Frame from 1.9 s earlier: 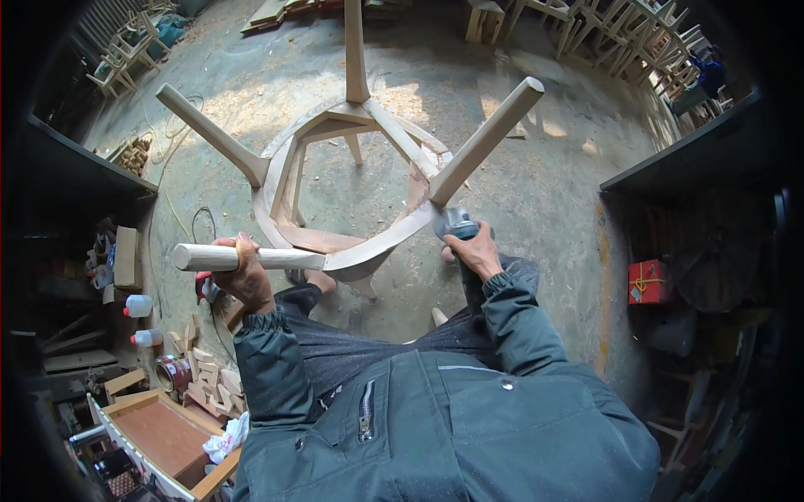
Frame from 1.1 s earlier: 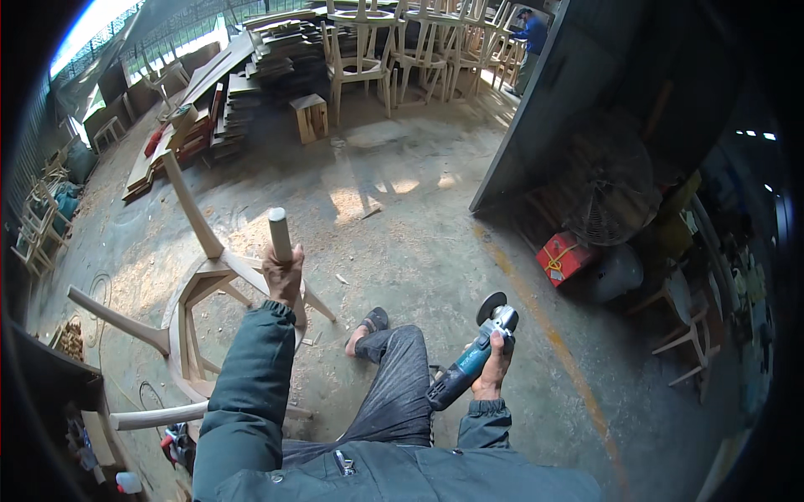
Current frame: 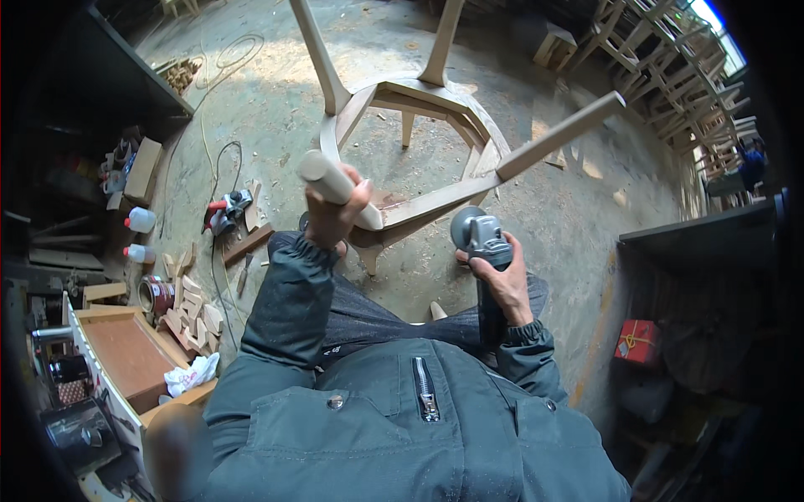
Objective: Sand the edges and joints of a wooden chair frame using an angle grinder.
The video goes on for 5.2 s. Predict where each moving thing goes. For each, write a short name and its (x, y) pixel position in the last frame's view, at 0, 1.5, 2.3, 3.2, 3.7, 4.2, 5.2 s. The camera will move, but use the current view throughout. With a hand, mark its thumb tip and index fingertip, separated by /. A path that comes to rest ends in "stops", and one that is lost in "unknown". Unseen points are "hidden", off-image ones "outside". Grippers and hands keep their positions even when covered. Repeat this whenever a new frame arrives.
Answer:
teal angle grinder: (487, 248) (400, 232) (398, 221) (421, 221) (403, 221) (403, 227) (366, 187)
left hand: (363, 187)/(354, 188) (389, 225)/(413, 244) (387, 213)/(409, 229) (414, 213)/(433, 232) (399, 215)/(422, 224) (399, 219)/(416, 233) (356, 182)/(380, 188)
right hand: (474, 262)/(502, 235) (388, 244)/(410, 214) (384, 231)/(409, 202) (405, 234)/(432, 207) (396, 234)/(421, 205) (396, 238)/(413, 210) (362, 196)/(367, 172)

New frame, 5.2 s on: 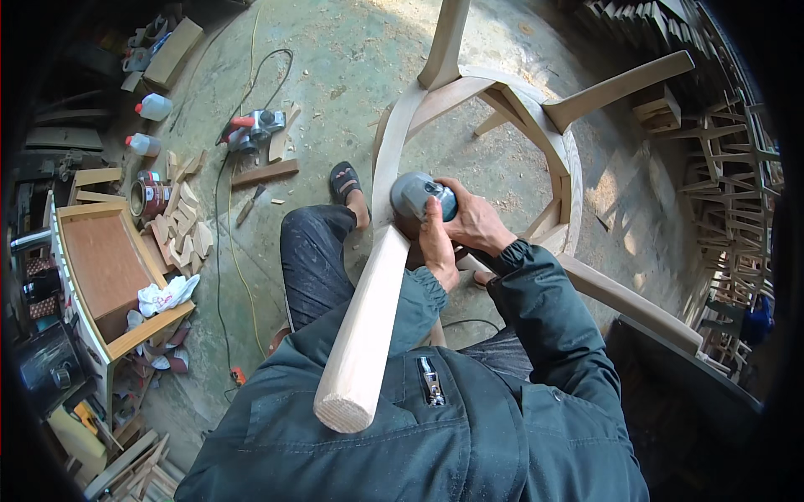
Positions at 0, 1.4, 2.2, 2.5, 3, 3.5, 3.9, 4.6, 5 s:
teal angle grinder: (435, 205) (428, 189) (467, 230) (429, 206) (432, 208) (483, 249) (457, 246) (487, 269) (476, 258)
left hand: (427, 199)/(447, 205) (420, 185)/(437, 189) (459, 223)/(479, 231) (422, 203)/(442, 204) (426, 204)/(447, 208) (474, 246)/(487, 250) (454, 243)/(467, 242) (484, 264)/(496, 274) (472, 251)/(485, 257)
right hand: (427, 221)/(442, 185) (422, 207)/(436, 168) (457, 249)/(470, 209) (424, 225)/(437, 187) (429, 229)/(441, 188) (466, 267)/(487, 232) (450, 262)/(467, 227) (469, 282)/(496, 252) (465, 270)/(488, 241)

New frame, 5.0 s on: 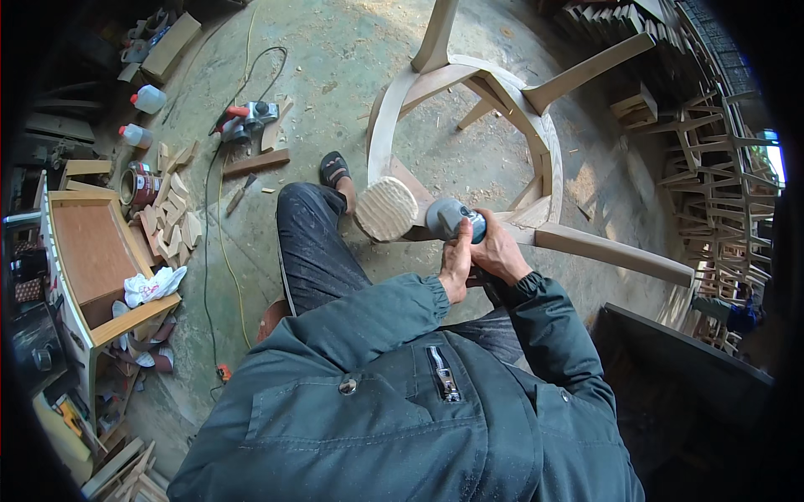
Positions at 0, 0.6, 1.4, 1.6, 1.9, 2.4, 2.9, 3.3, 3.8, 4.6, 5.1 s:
wooden chair frame: (465, 151) (465, 151) (465, 151) (465, 151) (465, 151) (490, 150) (483, 126) (472, 121) (457, 104) (471, 111) (481, 150)
teal angle grinder: (464, 226) (473, 225) (451, 239) (438, 226) (470, 243) (469, 211) (420, 181) (478, 216) (452, 205) (445, 212) (507, 280)
left hand: (460, 217)/(472, 229) (474, 215)/(481, 228) (447, 233)/(450, 243) (441, 221)/(451, 232) (470, 236)/(471, 245) (400, 246)/(330, 187) (410, 217)/(380, 211) (413, 217)/(388, 209) (430, 238)/(397, 220) (417, 230)/(386, 219) (400, 191)/(380, 183)
right hand: (454, 235)/(474, 210) (462, 233)/(484, 211) (437, 253)/(460, 228) (431, 241)/(451, 214) (458, 256)/(484, 233) (459, 229)/(484, 194) (417, 203)/(431, 162) (474, 192)/(473, 185) (440, 166)/(431, 204) (433, 172)/(421, 205) (517, 255)/(499, 254)

